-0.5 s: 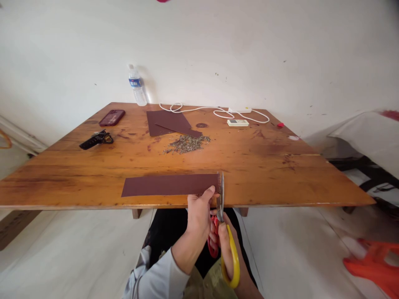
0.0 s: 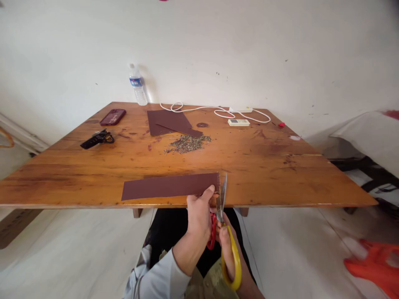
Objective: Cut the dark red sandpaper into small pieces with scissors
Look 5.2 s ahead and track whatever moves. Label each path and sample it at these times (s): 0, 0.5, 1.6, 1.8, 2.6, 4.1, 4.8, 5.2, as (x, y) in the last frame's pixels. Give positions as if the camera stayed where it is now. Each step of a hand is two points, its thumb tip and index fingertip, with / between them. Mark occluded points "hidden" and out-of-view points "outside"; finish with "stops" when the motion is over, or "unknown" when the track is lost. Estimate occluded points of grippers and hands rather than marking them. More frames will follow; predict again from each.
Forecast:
long dark red sandpaper strip: (172, 186) (171, 185) (172, 185) (171, 185) (173, 186) (172, 156) (192, 150) (196, 157)
scissors with yellow and red handles: (221, 223) (219, 218) (219, 216) (219, 216) (219, 219) (226, 225) (232, 236) (235, 239)
left hand: (215, 184)/(211, 194) (216, 185)/(210, 193) (215, 184)/(208, 191) (215, 184)/(209, 192) (214, 184)/(208, 195) (212, 184)/(209, 182) (212, 182)/(211, 176) (210, 186)/(210, 179)
right hand: (221, 223)/(210, 212) (219, 220)/(209, 223) (217, 215)/(209, 218) (216, 215)/(209, 218) (220, 220)/(207, 214) (225, 227)/(213, 219) (231, 241)/(219, 233) (231, 248)/(224, 236)

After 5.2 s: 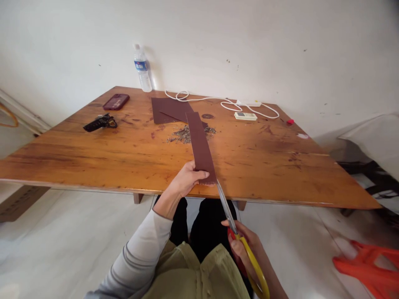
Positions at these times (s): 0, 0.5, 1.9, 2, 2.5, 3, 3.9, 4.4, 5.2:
long dark red sandpaper strip: (200, 146) (206, 145) (209, 143) (209, 143) (209, 146) (208, 147) (202, 140) (202, 138) (199, 137)
scissors with yellow and red handles: (233, 228) (234, 232) (237, 228) (237, 228) (236, 229) (236, 228) (228, 224) (226, 218) (225, 216)
left hand: (212, 176)/(213, 170) (214, 174)/(214, 170) (214, 176)/(214, 171) (214, 176)/(214, 171) (214, 176)/(214, 170) (215, 175)/(213, 171) (214, 171)/(213, 167) (213, 167)/(211, 164) (211, 164)/(208, 160)
right hand: (229, 237)/(222, 225) (233, 244)/(221, 229) (238, 238)/(226, 230) (236, 238)/(225, 230) (232, 235)/(225, 234) (231, 236)/(226, 233) (224, 229)/(217, 227) (220, 221)/(216, 221) (218, 219)/(216, 219)

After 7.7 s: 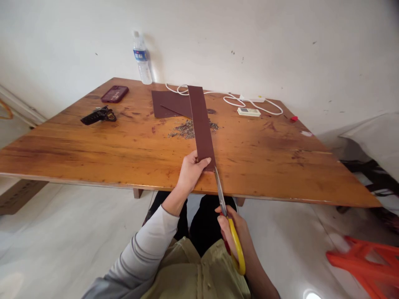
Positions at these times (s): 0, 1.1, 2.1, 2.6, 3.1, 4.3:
scissors with yellow and red handles: (224, 211) (232, 211) (231, 211) hidden hidden (233, 211)
right hand: (216, 215)/(216, 214) (225, 216)/(222, 214) (226, 216)/(221, 213) unknown

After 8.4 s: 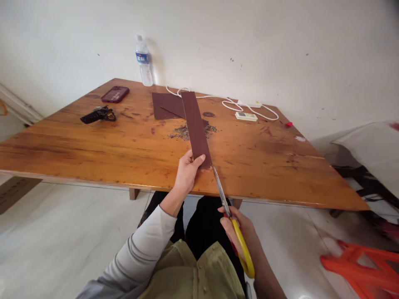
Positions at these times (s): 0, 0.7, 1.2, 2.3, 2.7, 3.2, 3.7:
long dark red sandpaper strip: (196, 130) (197, 132) (195, 123) (203, 129) stops

